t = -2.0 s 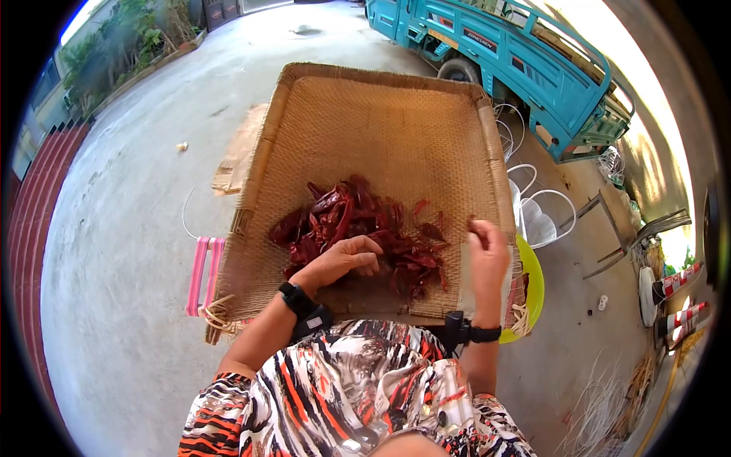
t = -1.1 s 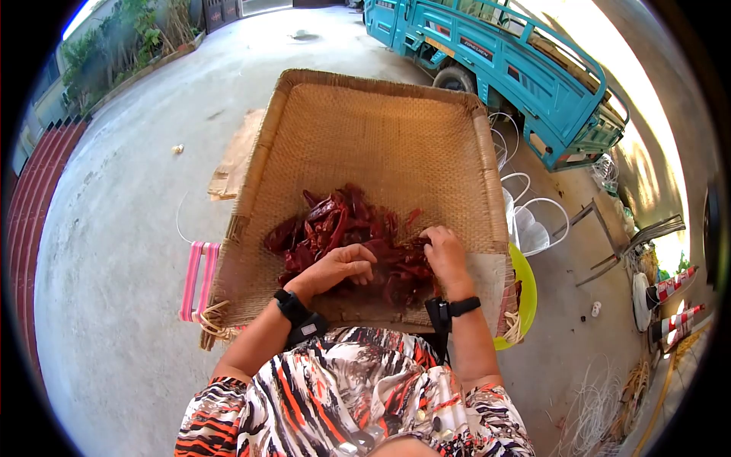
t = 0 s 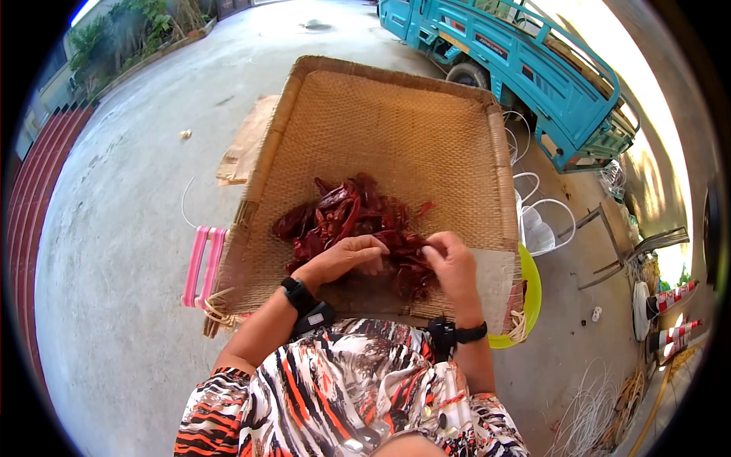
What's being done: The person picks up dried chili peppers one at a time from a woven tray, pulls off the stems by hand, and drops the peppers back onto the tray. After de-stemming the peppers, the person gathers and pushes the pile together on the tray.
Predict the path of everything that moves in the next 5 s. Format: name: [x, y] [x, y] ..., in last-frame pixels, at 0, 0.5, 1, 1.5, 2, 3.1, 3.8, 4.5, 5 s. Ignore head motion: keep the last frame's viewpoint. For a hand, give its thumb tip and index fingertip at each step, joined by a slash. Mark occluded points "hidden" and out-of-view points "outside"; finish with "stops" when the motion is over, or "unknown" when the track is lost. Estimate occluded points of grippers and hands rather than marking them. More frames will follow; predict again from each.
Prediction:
dark red dried chili pepper: [425, 248] [526, 250] hidden hidden hidden hidden hidden hidden hidden
small red dried chili pepper: [424, 209] [424, 209] [424, 209] [427, 218] [398, 246] hidden hidden hidden hidden
red dried chili pepper: hidden hidden hidden hidden hidden hidden [398, 245] [529, 247] hidden
left hand: [380, 251]/[386, 255] [380, 253]/[386, 255] [380, 254]/[385, 254] [381, 255]/[387, 256] [380, 254]/[385, 255] [368, 234]/[365, 224] [374, 256]/[382, 242] [381, 272]/[377, 256] [382, 259]/[381, 246]
right hand: [429, 249]/[434, 243] [528, 260]/[531, 260] [460, 232]/[462, 218] [430, 226]/[428, 222] [394, 247]/[397, 243] [511, 262]/[515, 257] [402, 250]/[404, 241] [532, 259]/[539, 253] [468, 259]/[474, 249]

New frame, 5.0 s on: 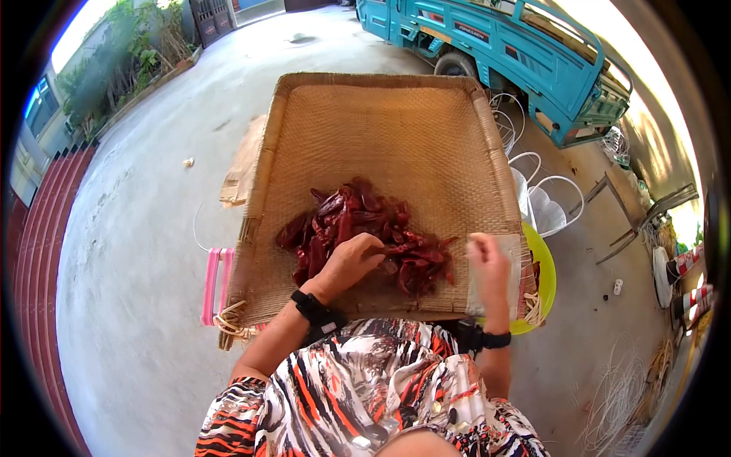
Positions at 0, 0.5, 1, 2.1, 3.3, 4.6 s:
red dried chili pepper: [393, 249] [394, 262] [509, 228] hidden hidden hidden
thin red dried chili pepper: hidden hidden hidden hidden [412, 251] [550, 245]
left hand: [383, 258]/[381, 246] [390, 267]/[387, 257] [352, 231]/[345, 219] [387, 265]/[388, 251] [389, 274]/[391, 252] [390, 284]/[396, 269]
right hand: [469, 247]/[474, 236] [403, 265]/[402, 257] [515, 237]/[514, 233] [424, 251]/[418, 249] [430, 260]/[432, 249] [538, 251]/[534, 247]

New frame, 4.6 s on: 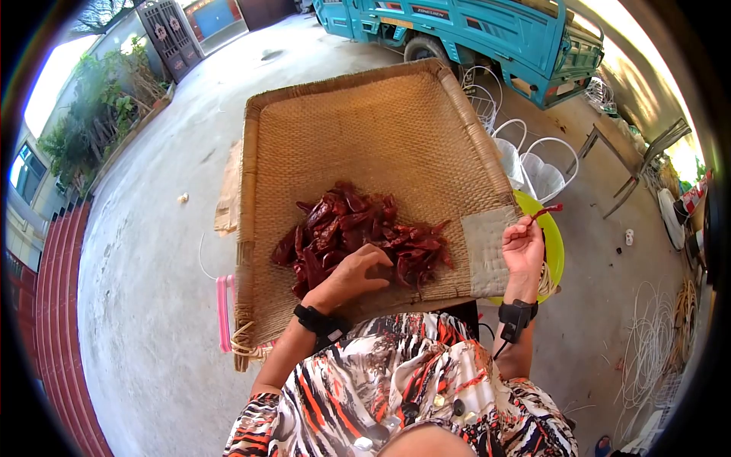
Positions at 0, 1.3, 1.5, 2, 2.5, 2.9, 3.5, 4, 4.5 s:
red dried chili pepper: hidden [389, 249] [389, 262] [492, 197] hidden hidden hidden hidden hidden
red dried chili pepper: hidden hidden hidden hidden hidden [401, 254] [393, 255] [453, 210] hidden
left hand: [387, 281]/[390, 265] [366, 247]/[373, 244] [368, 251]/[374, 250] [378, 257]/[382, 251] [383, 274]/[394, 259] [385, 269]/[389, 258] [380, 255]/[380, 253] [364, 244]/[374, 237] [360, 239]/[368, 237]
right hand: [534, 219]/[529, 216] [398, 262]/[399, 233] [397, 267]/[396, 253] [495, 213]/[487, 211] [546, 223]/[536, 216] [415, 260]/[412, 244] [404, 261]/[401, 256] [466, 222]/[458, 225] [489, 218]/[480, 215]

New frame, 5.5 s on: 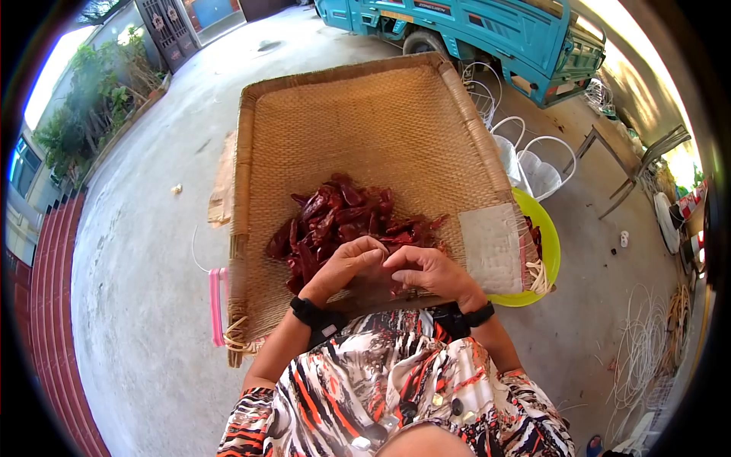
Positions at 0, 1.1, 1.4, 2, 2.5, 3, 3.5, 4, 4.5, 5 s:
small dark dried chili pepper: hidden hidden [439, 239] [389, 261] [517, 212] [514, 229] [523, 223] [515, 231] hidden hidden
left hand: [377, 249]/[384, 249] [369, 243]/[378, 238] [371, 246]/[379, 240] [386, 271]/[390, 267] [376, 253]/[379, 253] stops
right hand: [396, 277]/[385, 268] [431, 255]/[440, 238] [437, 246]/[441, 234] [389, 258]/[393, 253] [522, 211]/[526, 206] [520, 221]/[520, 215] [531, 226]/[531, 218] [521, 221]/[522, 211] [518, 211]/[514, 200] [486, 217]/[486, 203]

